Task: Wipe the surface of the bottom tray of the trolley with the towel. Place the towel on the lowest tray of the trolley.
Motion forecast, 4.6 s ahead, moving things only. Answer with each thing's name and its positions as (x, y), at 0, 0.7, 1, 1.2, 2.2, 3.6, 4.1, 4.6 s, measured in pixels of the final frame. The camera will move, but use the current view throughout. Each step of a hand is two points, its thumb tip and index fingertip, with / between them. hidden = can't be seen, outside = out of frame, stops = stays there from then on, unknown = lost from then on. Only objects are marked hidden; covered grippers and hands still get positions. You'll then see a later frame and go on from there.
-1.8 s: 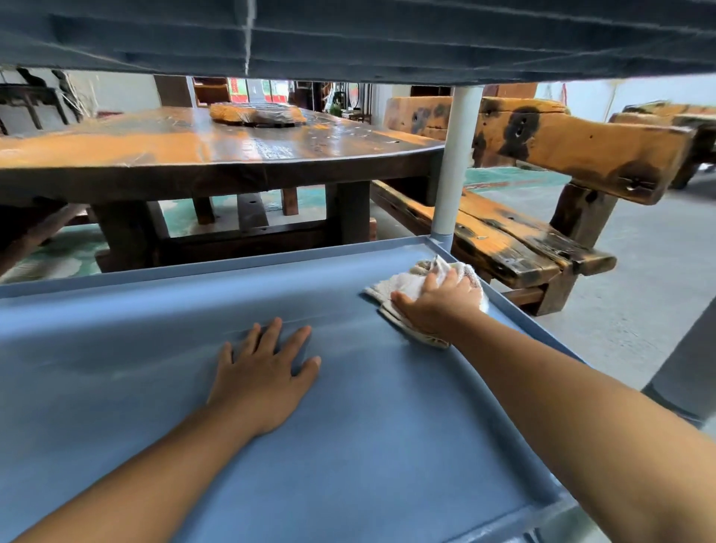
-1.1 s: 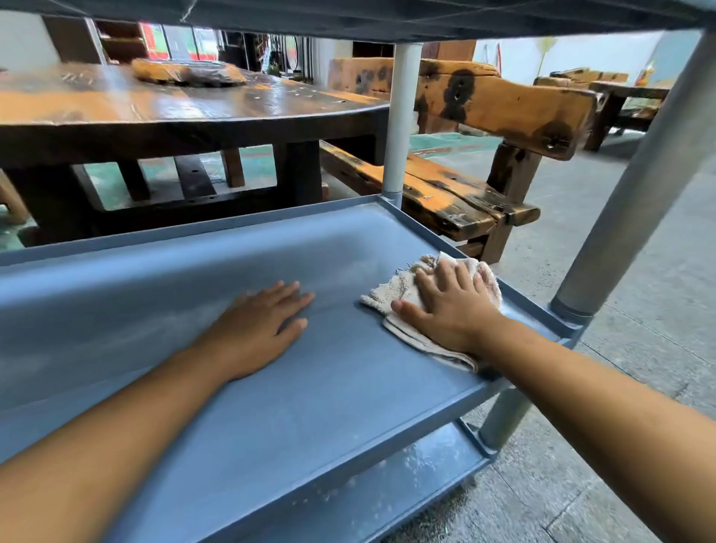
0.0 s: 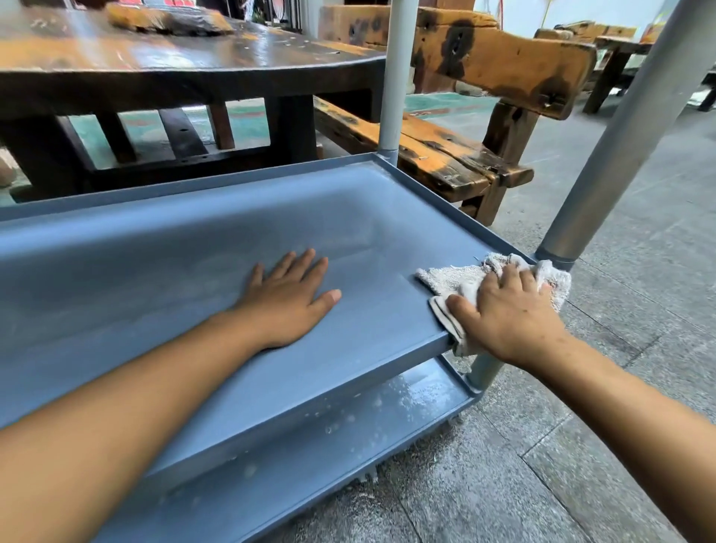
white towel: (492, 300) (371, 354) (457, 323) (492, 309) (208, 453) outside (171, 476) (149, 435)
left hand: (337, 290)/(326, 256) (334, 291)/(326, 255) (333, 292)/(325, 256) (332, 292)/(323, 255) (173, 418)/(162, 353) outside (95, 498)/(127, 464) (106, 459)/(123, 437)
right hand: (453, 295)/(495, 278) (323, 382)/(371, 303) (415, 324)/(463, 283) (450, 295)/(497, 273) (225, 409)/(174, 397) outside (194, 448)/(180, 439) (184, 424)/(174, 419)

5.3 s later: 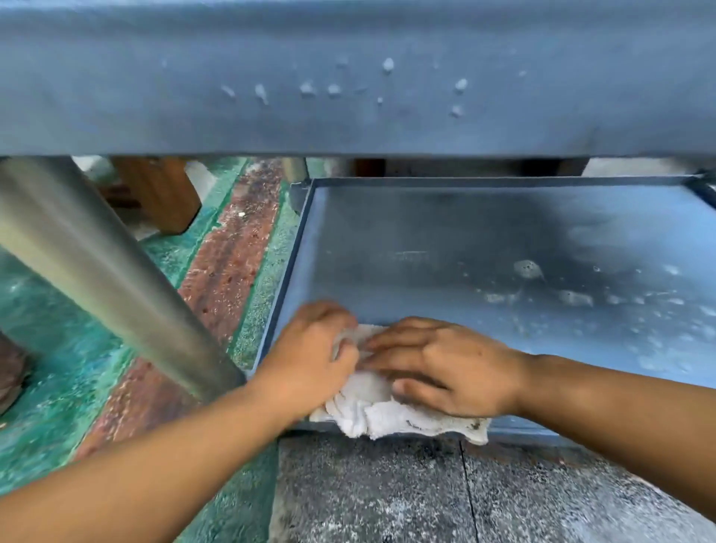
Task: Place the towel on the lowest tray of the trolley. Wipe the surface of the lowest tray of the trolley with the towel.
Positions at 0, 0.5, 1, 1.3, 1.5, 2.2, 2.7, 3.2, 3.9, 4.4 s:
white towel: (386, 390) (383, 298) (412, 286) (446, 363) (438, 327) (480, 315) (484, 300) (519, 263) (542, 322) (577, 243)
left hand: (348, 338)/(359, 323) (361, 343)/(345, 293) (354, 340)/(341, 299) (349, 336)/(339, 302) (361, 336)/(361, 311) (413, 342)/(396, 301) (455, 341)/(434, 291) (474, 349)/(447, 301) (513, 337)/(477, 304) (518, 348)/(495, 301)
right hand: (391, 382)/(361, 362) (349, 311)/(332, 273) (380, 306)/(370, 264) (439, 401)/(403, 347) (423, 345)/(397, 294) (455, 342)/(441, 290) (479, 324)/(456, 281) (502, 287)/(499, 247) (532, 362)/(509, 300) (539, 252)/(548, 241)

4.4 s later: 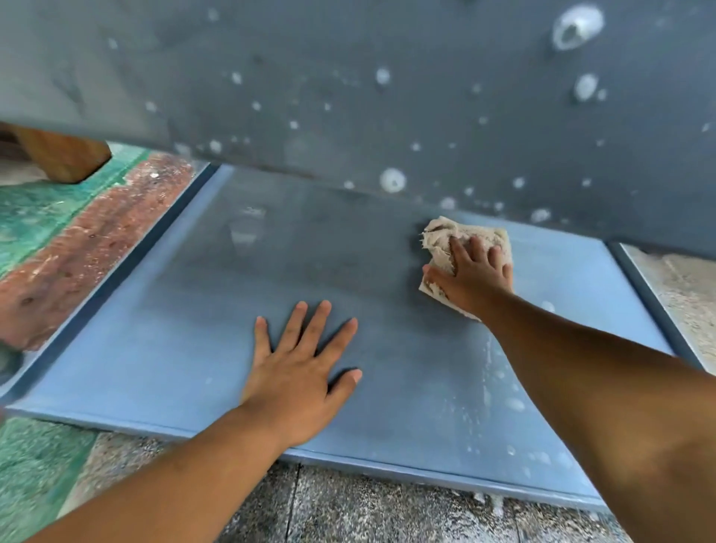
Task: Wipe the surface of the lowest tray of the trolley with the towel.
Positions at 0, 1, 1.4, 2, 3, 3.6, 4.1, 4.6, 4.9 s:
white towel: (468, 265) (429, 361) (457, 273) (506, 292) (503, 379) (551, 289) (575, 369) (549, 400) (583, 411)
left hand: (355, 367)/(352, 313) (385, 359)/(375, 320) (401, 371)/(388, 315) (396, 376)/(382, 322) (426, 374)/(408, 332) (436, 377)/(426, 323) (433, 373)/(427, 323) (456, 377)/(458, 338) (486, 386)/(462, 338)
right hand: (428, 268)/(446, 258) (407, 400)/(406, 330) (423, 276)/(440, 245) (460, 275)/(521, 281) (464, 426)/(464, 350) (508, 291)/(525, 260) (516, 376)/(573, 343) (476, 416)/(519, 359) (560, 464)/(550, 393)

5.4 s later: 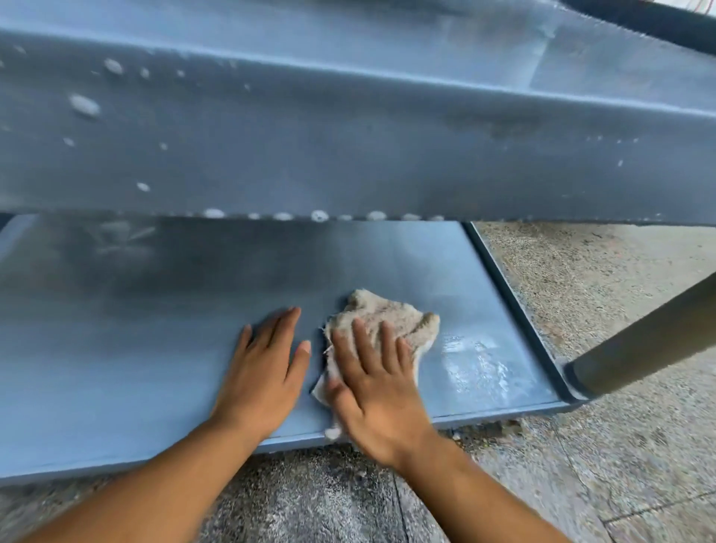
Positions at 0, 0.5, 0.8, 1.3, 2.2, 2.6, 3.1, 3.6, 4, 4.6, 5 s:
white towel: (375, 353) (423, 357) (422, 306) (434, 263) (496, 367) (432, 380) (163, 405) outside (12, 428) outside hidden
left hand: (308, 342)/(297, 308) (316, 357)/(307, 312) (313, 360)/(306, 313) (313, 364)/(308, 314) (310, 369)/(307, 317) (164, 375)/(166, 320) (47, 391)/(95, 333) outside outside/(3, 357) outside unknown
right hand: (331, 379)/(336, 324) (417, 393)/(399, 344) (395, 317)/(394, 278) (402, 265)/(413, 238) (437, 382)/(510, 354) (361, 389)/(438, 362) (73, 463)/(172, 372) outside (21, 414)/(11, 343) outside/(16, 418) unknown

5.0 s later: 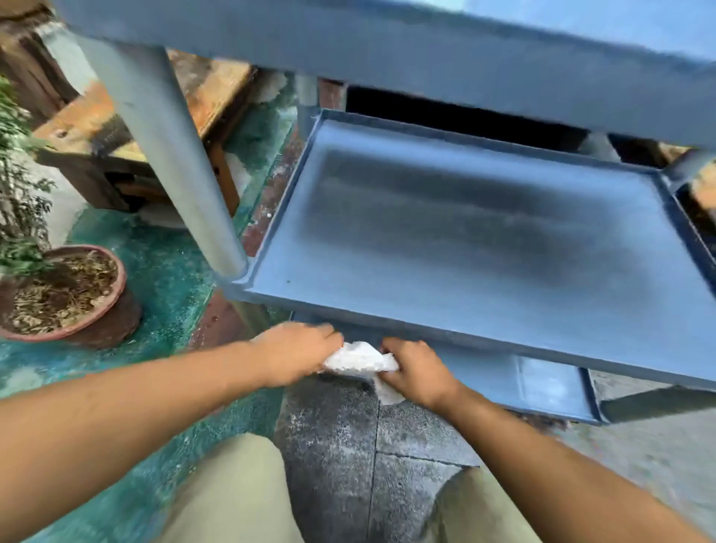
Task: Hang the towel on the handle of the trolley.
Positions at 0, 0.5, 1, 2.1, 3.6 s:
white towel: (364, 364) (551, 156) hidden outside outside
left hand: (313, 358)/(325, 344) (350, 150)/(253, 33) unknown
right hand: (382, 372)/(379, 361) (701, 187)/(700, 166) unknown

